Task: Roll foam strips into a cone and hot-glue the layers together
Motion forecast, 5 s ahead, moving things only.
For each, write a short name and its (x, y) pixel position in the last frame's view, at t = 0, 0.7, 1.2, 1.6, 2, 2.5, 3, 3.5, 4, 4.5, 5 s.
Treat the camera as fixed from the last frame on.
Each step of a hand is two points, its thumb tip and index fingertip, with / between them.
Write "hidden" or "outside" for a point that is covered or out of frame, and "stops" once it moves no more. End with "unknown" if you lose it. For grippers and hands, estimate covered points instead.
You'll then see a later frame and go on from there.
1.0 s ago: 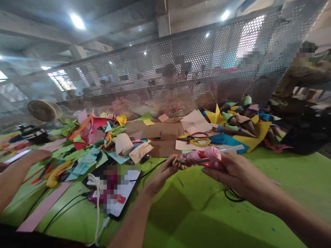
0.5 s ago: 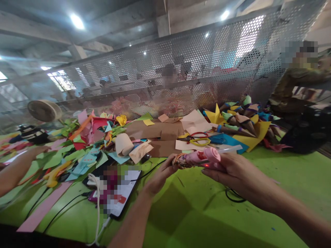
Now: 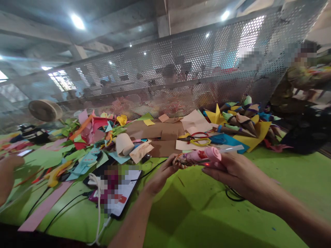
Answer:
pink hot glue gun: (206, 157) (209, 155) (225, 170) (235, 179) (214, 199) stops
brown cone with peach and orange foam layers: (179, 163) (180, 162) (183, 162) (181, 159) (186, 163) (190, 172) (192, 175) stops
left hand: (180, 165)/(185, 157) (179, 164)/(184, 160) (175, 164)/(179, 158) (174, 166)/(180, 159) (178, 170)/(182, 164) (186, 175)/(186, 169) (187, 178)/(189, 170) stops
right hand: (202, 167)/(218, 174) (202, 167)/(208, 170) unknown

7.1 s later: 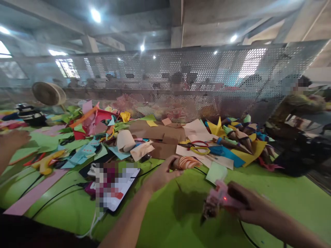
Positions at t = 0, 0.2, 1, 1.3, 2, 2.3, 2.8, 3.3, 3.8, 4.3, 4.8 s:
pink hot glue gun: (227, 187) (240, 170) (216, 160) (215, 161) (213, 162) (211, 163) (212, 162) (213, 159) (211, 160) (208, 163) (218, 158)

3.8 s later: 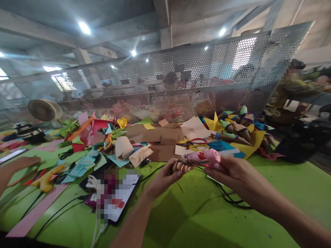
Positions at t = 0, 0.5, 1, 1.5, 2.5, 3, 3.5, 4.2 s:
pink hot glue gun: (206, 158) (204, 162) (213, 155) (216, 187) (206, 198) stops
brown cone with peach and orange foam layers: (182, 167) (180, 167) (182, 165) (180, 163) (193, 182) (194, 184) (194, 184) (195, 187)
left hand: (185, 172)/(184, 167) (185, 171)/(184, 168) (183, 171)/(183, 167) (179, 168)/(179, 163) (192, 188)/(191, 179) (193, 190)/(192, 182) (193, 189)/(193, 184) (194, 191)/(194, 185)
right hand: (202, 167)/(214, 176) (202, 172)/(209, 178) (207, 166)/(218, 174) (217, 191)/(217, 197) (196, 172)/(194, 174) (197, 175)/(196, 177) (196, 174)/(195, 177) (193, 176)/(194, 178)

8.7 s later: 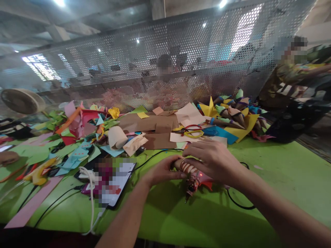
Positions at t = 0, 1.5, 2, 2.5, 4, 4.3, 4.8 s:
pink hot glue gun: (199, 180) (199, 180) (199, 180) (199, 180) (199, 178) (199, 178) (227, 138)
brown cone with peach and orange foam layers: (187, 167) hidden (182, 146) (179, 144) (171, 150) (170, 149) (174, 151)
right hand: (185, 157)/(185, 159) (164, 179)/(162, 176) (121, 200)/(125, 197) (123, 194)/(125, 195) (211, 182)/(215, 180) (219, 185)/(212, 181) (224, 157)/(217, 157)

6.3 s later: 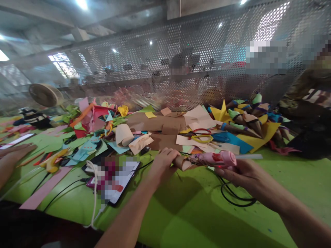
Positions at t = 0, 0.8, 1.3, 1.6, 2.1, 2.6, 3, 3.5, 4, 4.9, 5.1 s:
pink hot glue gun: (218, 160) (217, 161) (218, 159) (217, 161) (221, 159) (211, 175) (200, 179) (202, 185) stops
brown cone with peach and orange foam layers: (184, 163) (183, 164) (183, 163) (182, 163) (183, 163) (175, 152) (181, 157) (191, 168) (191, 169) (192, 172) (193, 172)
left hand: (173, 163)/(178, 159) (174, 163)/(179, 159) (174, 163)/(179, 158) (174, 163)/(179, 159) (175, 164)/(179, 159) (176, 159)/(174, 149) (181, 164)/(180, 157) (187, 175)/(189, 164) (182, 171)/(189, 163) (185, 174)/(190, 168) (186, 175)/(190, 169)
right hand: (214, 167)/(224, 177) (212, 170)/(217, 176) (213, 168)/(221, 177) (213, 171)/(215, 177) (215, 168)/(222, 175) (213, 180)/(211, 180) (203, 177)/(210, 180) (200, 170)/(198, 165) (200, 167)/(199, 166) (197, 169)/(195, 167) (196, 169)/(195, 168)

